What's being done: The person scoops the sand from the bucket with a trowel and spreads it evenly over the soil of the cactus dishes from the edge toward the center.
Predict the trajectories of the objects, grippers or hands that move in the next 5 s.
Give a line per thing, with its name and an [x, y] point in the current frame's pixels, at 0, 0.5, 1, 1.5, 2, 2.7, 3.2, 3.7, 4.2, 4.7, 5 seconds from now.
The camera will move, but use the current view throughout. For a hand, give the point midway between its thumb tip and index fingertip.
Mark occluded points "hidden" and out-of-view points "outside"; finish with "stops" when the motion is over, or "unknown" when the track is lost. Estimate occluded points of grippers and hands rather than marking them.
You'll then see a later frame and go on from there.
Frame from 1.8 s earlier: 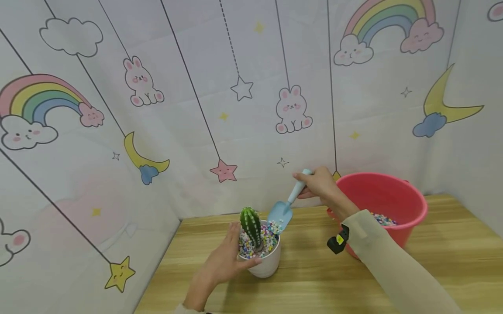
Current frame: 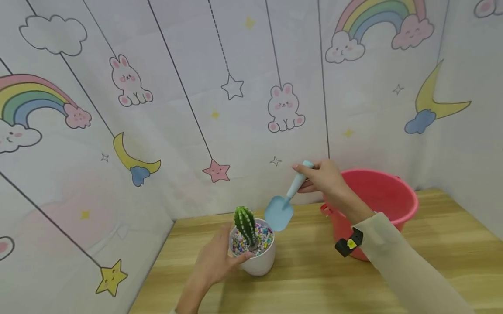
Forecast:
light blue trowel: [286, 201] [305, 188] [339, 175] [360, 166] [363, 170] [357, 180] [355, 192] [359, 205] [359, 208] stops
left hand: [237, 233] [230, 214] [281, 203] [312, 201] [333, 199] stops
right hand: [291, 172] [313, 156] [350, 141] [367, 133] [358, 142] [345, 158] [340, 176] [343, 181] [341, 183] [342, 188] [345, 184]

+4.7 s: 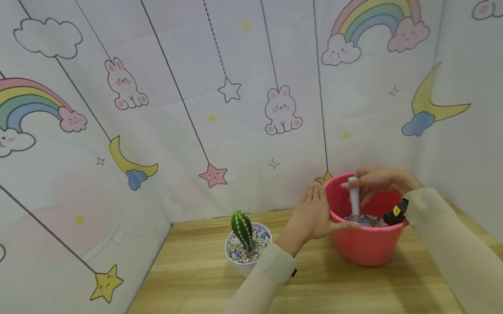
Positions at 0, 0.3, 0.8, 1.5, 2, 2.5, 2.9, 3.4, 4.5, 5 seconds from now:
light blue trowel: [356, 211] [357, 212] [358, 204] [364, 186] [362, 177] [361, 177] [360, 177] [358, 177] [317, 181] [298, 191]
left hand: [334, 203] [334, 202] [334, 202] [333, 202] [333, 202] [333, 201] [328, 204] [291, 200] [222, 209] [225, 222]
right hand: [340, 191] [343, 186] [350, 175] [367, 163] [370, 153] [369, 151] [368, 151] [365, 151] [324, 155] [305, 165]

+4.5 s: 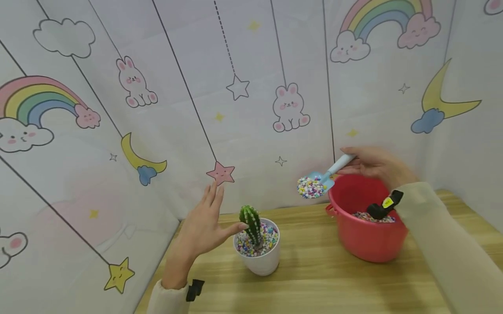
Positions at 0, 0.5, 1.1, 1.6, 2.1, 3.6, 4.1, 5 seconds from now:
light blue trowel: [325, 178] [305, 188] [291, 198] [287, 206] [284, 209] [288, 208] stops
left hand: [230, 204] [233, 217] [244, 231] [246, 234] [247, 235] [247, 236] [248, 239] [252, 237]
right hand: [332, 153] [312, 162] [298, 171] [292, 177] [289, 182] [294, 179] stops

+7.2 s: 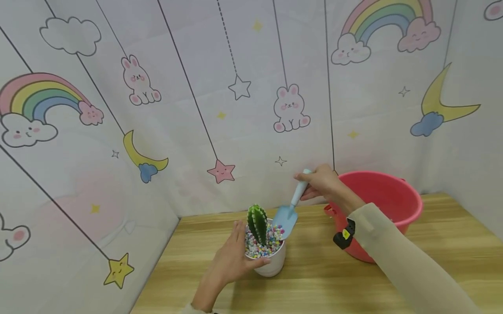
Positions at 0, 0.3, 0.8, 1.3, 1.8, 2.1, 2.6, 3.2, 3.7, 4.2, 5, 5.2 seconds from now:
light blue trowel: [290, 209] [288, 211] [289, 210] [301, 192] [334, 176] [355, 174] [367, 180] [363, 192] [352, 199] [353, 206] [360, 212] [360, 211]
white pot with cactus: [265, 246] [265, 246] [264, 248] [256, 239] stops
left hand: [252, 237] [252, 237] [252, 236] [239, 212] [283, 201] [316, 206] [338, 202] stops
right hand: [292, 180] [290, 181] [291, 179] [309, 162] [343, 145] [363, 141] [364, 151] [354, 166] [343, 176] [342, 182] [345, 187] [347, 183]

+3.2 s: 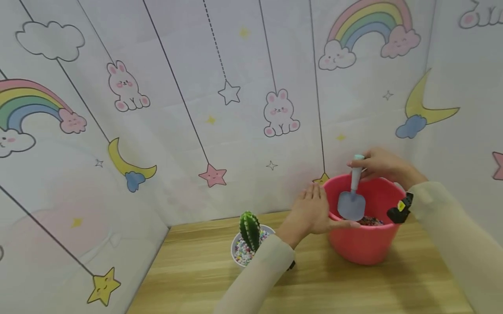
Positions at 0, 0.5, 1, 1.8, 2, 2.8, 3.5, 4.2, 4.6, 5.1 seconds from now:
light blue trowel: [353, 194] [343, 200] [344, 207] [351, 213] [352, 212] [355, 197] [358, 184] [360, 182] [360, 180] [354, 181]
right hand: [344, 168] [334, 178] [333, 184] [336, 189] [338, 185] [353, 171] [361, 162] [363, 160] [364, 160] [359, 159]

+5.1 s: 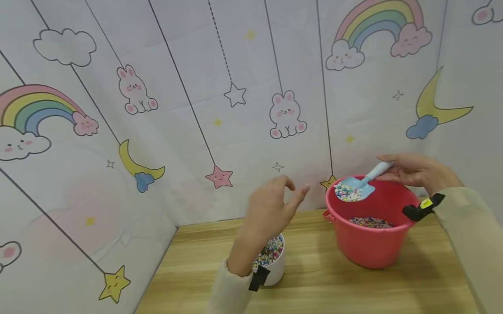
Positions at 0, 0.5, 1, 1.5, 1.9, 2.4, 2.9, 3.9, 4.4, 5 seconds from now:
light blue trowel: [362, 183] [343, 184] [318, 194] [301, 204] [294, 206] [290, 211] [288, 215] [290, 216] [292, 213] [292, 213]
white pot with cactus: [266, 257] [266, 257] [266, 257] [257, 257] [256, 256] [256, 257] [254, 257] [254, 263] stops
left hand: [296, 191] [249, 200] [242, 232] [249, 242] [251, 243] stops
right hand: [368, 161] [347, 159] [321, 169] [305, 177] [297, 179] [291, 184] [288, 186] [291, 187] [294, 184] [293, 183]

